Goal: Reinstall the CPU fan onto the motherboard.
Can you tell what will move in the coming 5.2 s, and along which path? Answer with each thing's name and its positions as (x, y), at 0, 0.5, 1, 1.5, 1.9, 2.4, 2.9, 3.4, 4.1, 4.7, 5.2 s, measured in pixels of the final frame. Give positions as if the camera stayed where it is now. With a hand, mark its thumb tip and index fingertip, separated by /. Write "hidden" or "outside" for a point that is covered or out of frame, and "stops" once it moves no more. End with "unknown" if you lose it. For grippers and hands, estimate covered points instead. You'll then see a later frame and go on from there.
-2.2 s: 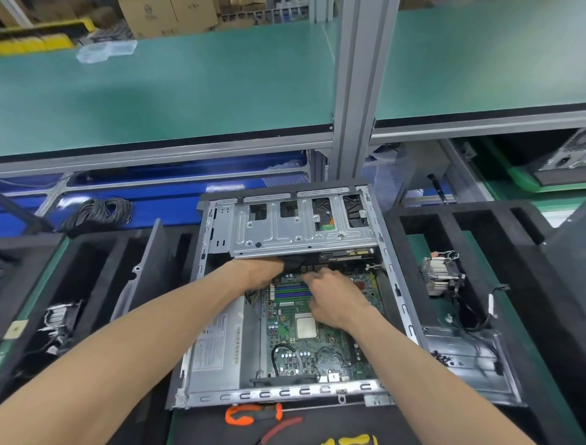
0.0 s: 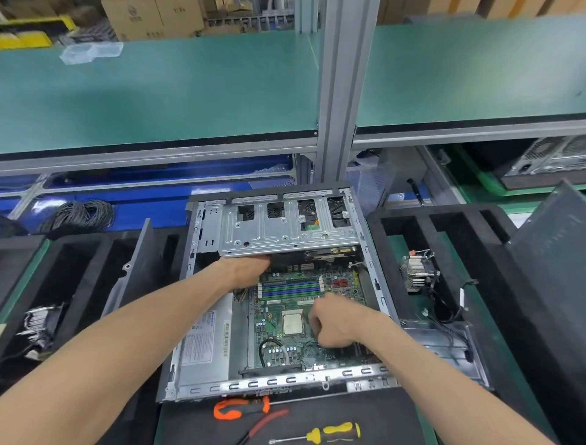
left hand: (255, 266)/(256, 271) (265, 280)/(267, 288) (294, 316)/(303, 324) (297, 329)/(305, 327) (296, 324)/(307, 327) (297, 327)/(303, 328) (294, 318)/(305, 327) (291, 318)/(301, 325) (303, 312)/(303, 323) (264, 278)/(258, 273) (250, 279)/(260, 281)
right hand: (327, 330)/(317, 335) (330, 346)/(329, 342) (328, 351)/(324, 342) (328, 351)/(327, 345) (330, 350)/(329, 347) (331, 348)/(330, 345) (328, 353)/(325, 344) (320, 345)/(321, 344) (326, 308)/(327, 294) (330, 272)/(330, 277) (328, 273)/(325, 279)

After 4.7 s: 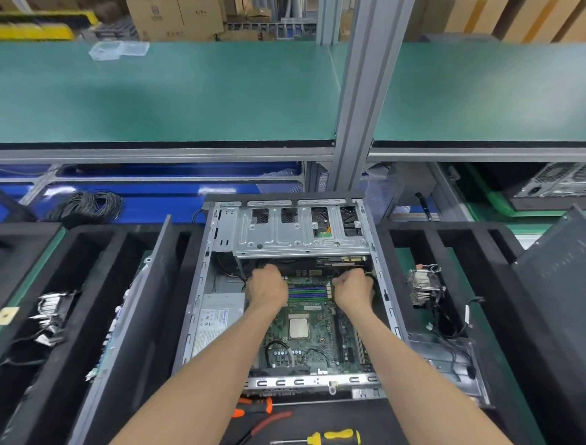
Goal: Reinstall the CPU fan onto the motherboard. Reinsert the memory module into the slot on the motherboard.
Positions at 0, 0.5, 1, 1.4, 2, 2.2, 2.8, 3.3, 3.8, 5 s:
green memory module: (307, 284) (299, 284) (298, 283) (297, 283) (299, 281) (299, 280) (314, 302) (385, 281) (430, 288) (398, 300)
left hand: (274, 280)/(267, 275) (260, 281)/(269, 284) (261, 279)/(270, 284) (261, 281)/(270, 286) (274, 288)/(272, 285) (272, 283)/(270, 283) (296, 272)/(291, 277) (347, 245)/(345, 268) (392, 251)/(392, 237) (381, 248)/(385, 234)
right hand: (338, 279)/(338, 284) (336, 280)/(333, 285) (340, 282)/(336, 287) (330, 286)/(319, 279) (325, 282)/(318, 280) (325, 280)/(319, 279) (310, 297)/(322, 311) (368, 273)/(392, 285) (426, 283)/(449, 292) (393, 253)/(396, 258)

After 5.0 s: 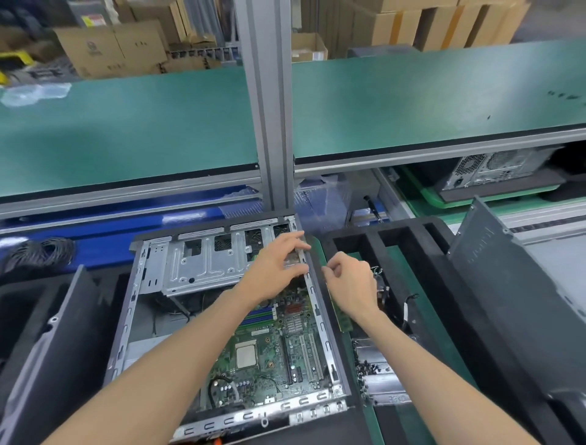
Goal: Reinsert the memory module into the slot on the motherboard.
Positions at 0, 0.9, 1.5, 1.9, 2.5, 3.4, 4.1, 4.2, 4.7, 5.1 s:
left hand: (308, 264)/(311, 248) (234, 353)/(242, 340) (227, 347)/(246, 341) (225, 344)/(244, 339) (247, 376)/(242, 346) (242, 370)/(235, 347) (244, 372)/(235, 347) (243, 372)/(236, 347) (240, 371)/(237, 343) (244, 373)/(235, 349)
right hand: (325, 265)/(328, 270) (258, 359)/(264, 336) (248, 374)/(262, 342) (256, 336)/(258, 328) (265, 342)/(268, 332) (269, 342)/(269, 333) (268, 343)/(268, 334) (269, 343)/(268, 335) (254, 340)/(261, 336) (263, 345)/(264, 337)

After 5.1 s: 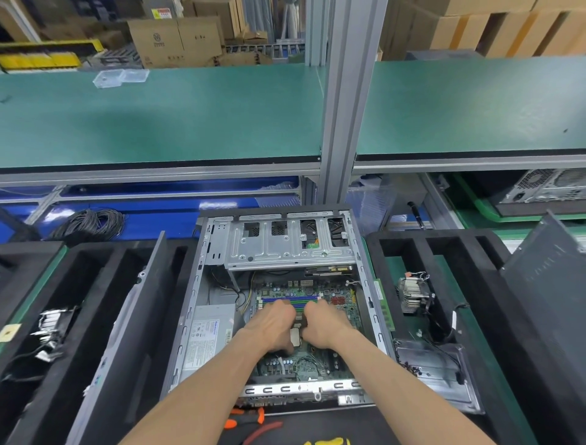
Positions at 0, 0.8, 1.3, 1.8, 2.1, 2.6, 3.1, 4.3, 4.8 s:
square CPU chip: (294, 337) (297, 300) (352, 262) (394, 260) (382, 261) (375, 267) (379, 263) hidden hidden
left hand: (289, 351)/(282, 328) (294, 310)/(292, 300) (339, 272)/(347, 262) (374, 254)/(374, 249) (372, 254)/(373, 250) (372, 254)/(372, 250) (355, 246)/(362, 240) (326, 297)/(328, 277) (346, 283)/(337, 291)
right hand: (309, 328)/(310, 321) (300, 304)/(296, 292) (360, 264)/(361, 265) (400, 263)/(400, 263) (388, 264)/(390, 262) (378, 263)/(391, 262) (376, 241)/(375, 241) (364, 290)/(363, 274) (363, 290)/(362, 273)

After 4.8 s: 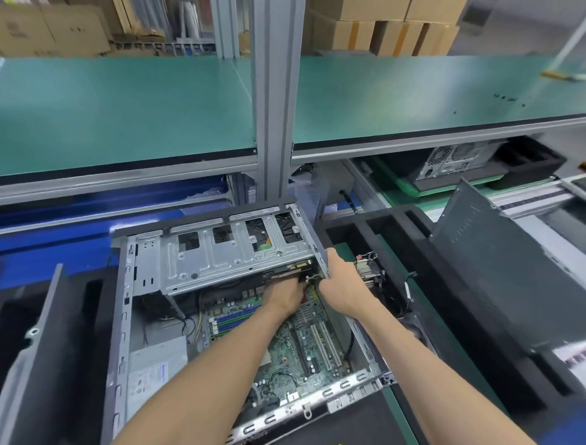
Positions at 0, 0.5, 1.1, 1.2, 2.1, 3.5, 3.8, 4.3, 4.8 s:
open metal computer case: (236, 320) (230, 315) (229, 316) (230, 316) (229, 316) (228, 315) (229, 315) (227, 314) (226, 311)
left hand: (305, 278)/(297, 289) (292, 284)/(293, 294) (293, 281)/(292, 292) (293, 282)/(293, 292) (314, 281)/(297, 298) (306, 279)/(303, 295) (294, 280)/(293, 297) (309, 291)/(304, 299) (344, 363)/(341, 350)

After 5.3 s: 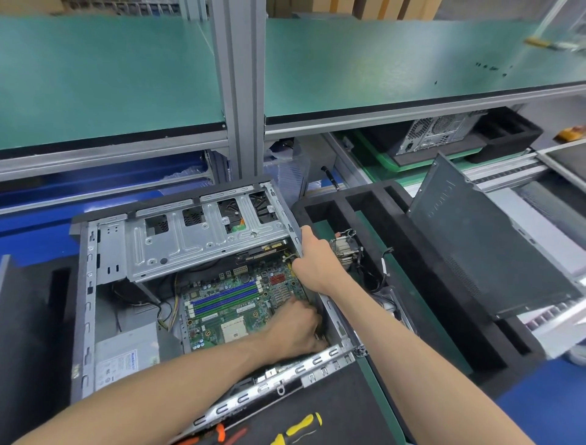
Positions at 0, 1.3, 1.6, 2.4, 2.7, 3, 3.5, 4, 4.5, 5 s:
open metal computer case: (201, 295) (201, 294) (203, 296) (213, 299) (214, 298) (216, 299) (217, 304) stops
long black internal cable: (323, 317) (324, 320) (305, 304) (249, 300) (250, 306) (258, 305) (257, 308) (251, 315) (259, 315) (256, 324)
left hand: (321, 336)/(305, 333) (326, 334)/(312, 335) (305, 315)/(288, 311) (209, 273)/(204, 274) (198, 288)/(198, 294) (209, 285)/(212, 290) (232, 315)/(231, 321) (224, 369)/(229, 369) (257, 338)/(257, 340) (242, 335)/(244, 343)
right hand: (300, 259)/(298, 238) (298, 259)/(298, 237) (299, 259)/(299, 237) (300, 259)/(299, 237) (300, 258)/(299, 235) (300, 259)/(298, 234) (284, 270)/(273, 237) (276, 278)/(264, 252) (264, 288)/(262, 278) (264, 296)/(261, 288)

